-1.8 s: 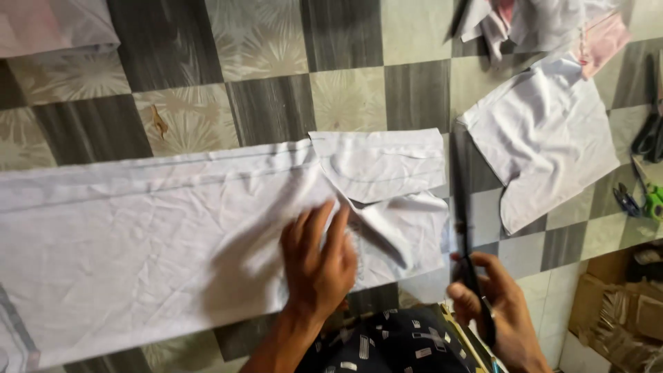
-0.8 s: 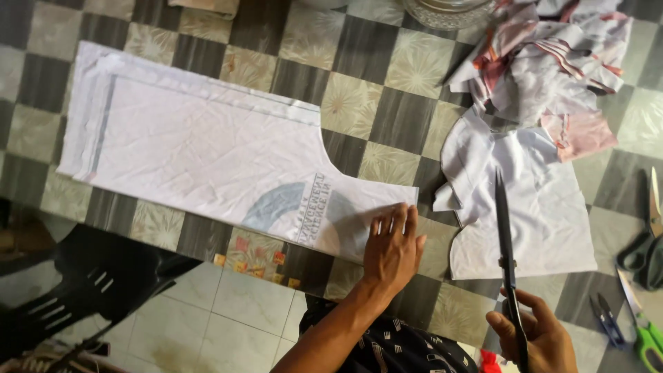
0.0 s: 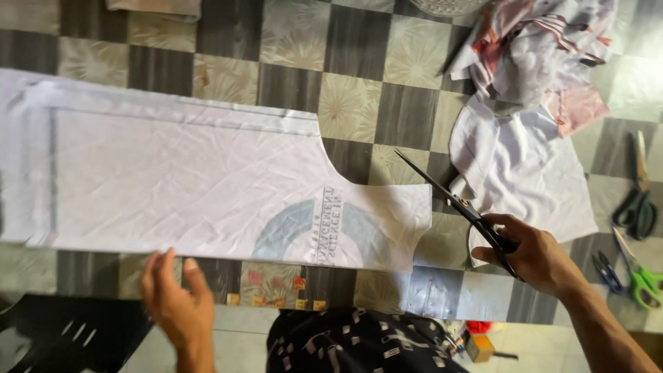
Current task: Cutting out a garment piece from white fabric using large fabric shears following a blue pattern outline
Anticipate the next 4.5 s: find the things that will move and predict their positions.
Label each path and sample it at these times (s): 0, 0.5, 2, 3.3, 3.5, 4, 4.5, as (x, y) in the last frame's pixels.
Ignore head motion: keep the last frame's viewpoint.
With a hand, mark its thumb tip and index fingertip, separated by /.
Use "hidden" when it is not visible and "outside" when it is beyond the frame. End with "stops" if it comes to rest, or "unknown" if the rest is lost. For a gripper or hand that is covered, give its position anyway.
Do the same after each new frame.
large black fabric shears: (463, 208) (507, 202) (414, 211) (391, 221) (384, 221) (372, 223) (358, 221)
white garment panel with blue print: (207, 181) (207, 181) (223, 202) (220, 182) (217, 177) (211, 176) (212, 171)
left hand: (186, 262)/(171, 251) (346, 241)/(349, 226) (381, 242)/(385, 227) (353, 247)/(352, 229) (316, 238)/(325, 221) (317, 239)/(326, 223) (318, 244)/(327, 224)
right hand: (476, 255)/(482, 225) (544, 247)/(538, 203) (435, 249)/(441, 215) (393, 264)/(410, 243) (384, 264)/(405, 240) (366, 263)/(388, 247) (345, 257)/(366, 246)

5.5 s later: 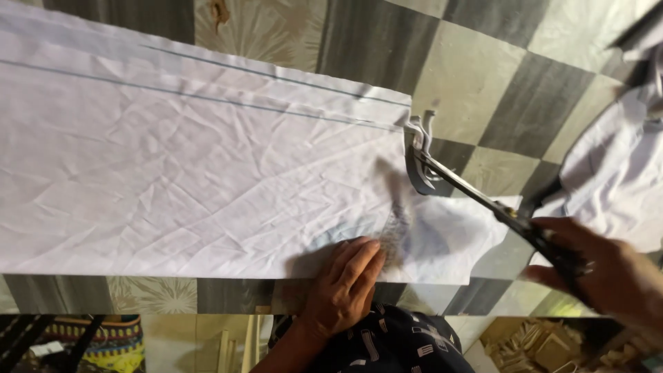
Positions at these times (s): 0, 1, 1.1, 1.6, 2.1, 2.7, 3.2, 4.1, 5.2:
large black fabric shears: (506, 213) (505, 172) (516, 172) (452, 152) (421, 148) (439, 148) (380, 129) (344, 125) (247, 94)
white garment panel with blue print: (218, 176) (222, 181) (218, 179) (208, 181) (207, 183) (199, 183) (181, 177) (181, 177) (176, 174)
left hand: (368, 274)/(383, 252) (377, 262)/(378, 245) (375, 260)/(377, 245) (372, 264)/(377, 250) (368, 266)/(376, 249) (359, 261)/(364, 248) (342, 277)/(346, 264) outside outside
right hand: (530, 278)/(535, 226) (533, 225)/(528, 158) (553, 227)/(539, 160) (476, 198)/(475, 141) (447, 209)/(450, 131) (473, 208)/(470, 137) (403, 185)/(409, 128) (366, 194)/(371, 115) (261, 165)/(266, 75)

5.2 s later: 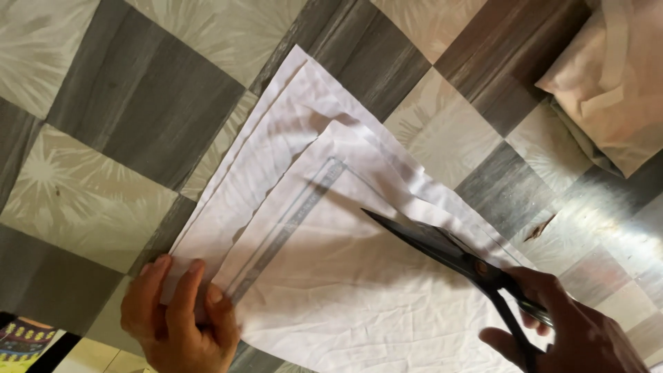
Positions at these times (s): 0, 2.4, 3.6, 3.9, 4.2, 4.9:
large black fabric shears: (480, 269) outside outside (160, 366) (158, 367) (184, 334)
white garment panel with blue print: (363, 285) outside (393, 361) (386, 356) (387, 347) (390, 334)
long white fabric edge offcut: hidden (333, 273) (322, 194) (317, 189) (309, 179) (302, 152)
left hand: (208, 289)/(197, 268) outside (178, 339)/(183, 349) (176, 334)/(180, 350) (180, 340)/(185, 351) (175, 325)/(180, 340)
right hand: (487, 337)/(505, 268) outside outside outside outside outside/(149, 370)

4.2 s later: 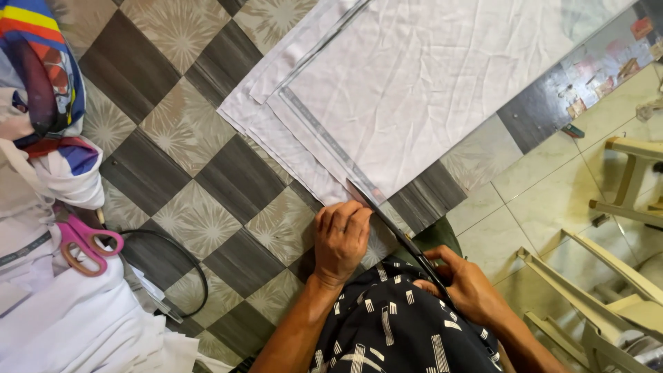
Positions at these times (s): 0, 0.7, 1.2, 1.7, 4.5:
large black fabric shears: (405, 242) (384, 218) (361, 193) (343, 171) hidden
white garment panel with blue print: (430, 73) (426, 67) (432, 57) (423, 40) outside
long white fabric edge offcut: (252, 104) (247, 105) (241, 103) (237, 107) outside
left hand: (364, 210)/(368, 209) (355, 211)/(362, 210) (353, 212)/(353, 216) (345, 209)/(347, 213) outside
right hand: (414, 282)/(421, 261) (393, 265)/(400, 246) (366, 240)/(374, 223) (351, 219)/(359, 206) unknown

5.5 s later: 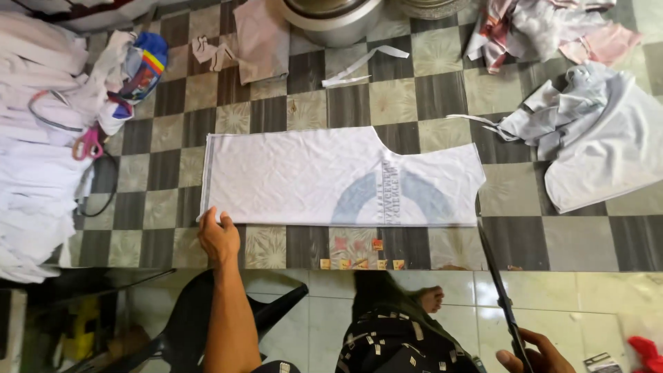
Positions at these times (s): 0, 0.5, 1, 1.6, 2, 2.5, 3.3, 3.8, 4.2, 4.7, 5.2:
large black fabric shears: hidden (408, 281) (413, 303) (436, 325) (497, 276) (531, 189) (542, 133) (504, 134) (492, 133) stops
white garment panel with blue print: (331, 181) (308, 204) (294, 196) (300, 192) (295, 194) (291, 191) (290, 190) (294, 188) (296, 187) stops
left hand: (223, 215)/(214, 207) (217, 242)/(204, 225) (357, 224)/(360, 227) (423, 231)/(421, 219) (417, 244)/(416, 229) (437, 203)/(430, 193) (446, 193)/(442, 183) stops

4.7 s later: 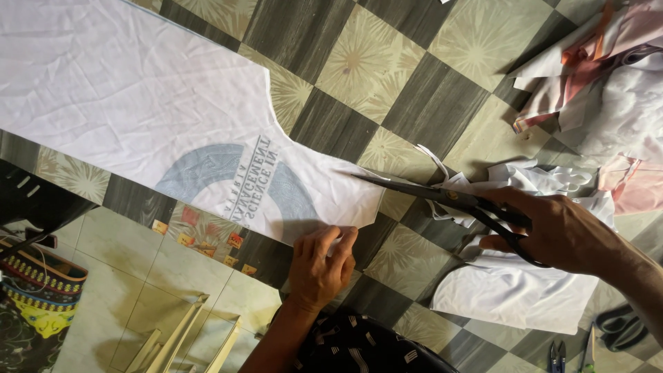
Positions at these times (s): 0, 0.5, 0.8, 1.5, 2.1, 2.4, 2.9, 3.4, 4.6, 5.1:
large black fabric shears: (450, 197) (452, 196) (453, 196) (431, 193) (431, 195) (409, 192) (406, 192) (387, 190) (350, 195) (337, 203)
white garment panel with blue print: (150, 109) (155, 110) (152, 113) (153, 114) (155, 121) (153, 120) (155, 123) (154, 125) (135, 127) (107, 95)
left hand: (344, 245)/(355, 229) (343, 245)/(354, 229) (344, 244)/(353, 229) (342, 245)/(351, 229) (344, 244)/(351, 229) (344, 244)/(351, 228) (343, 245)/(350, 229) (343, 245)/(350, 229) (335, 252)/(342, 238) (256, 223)/(267, 208)
right hand: (487, 246)/(475, 190) (488, 244)/(477, 192) (490, 245)/(485, 200) (463, 241)/(457, 188) (459, 243)/(463, 195) (433, 237)/(442, 193) (425, 243)/(437, 199) (404, 241)/(416, 202) (353, 246)/(374, 215) (327, 255)/(355, 230)

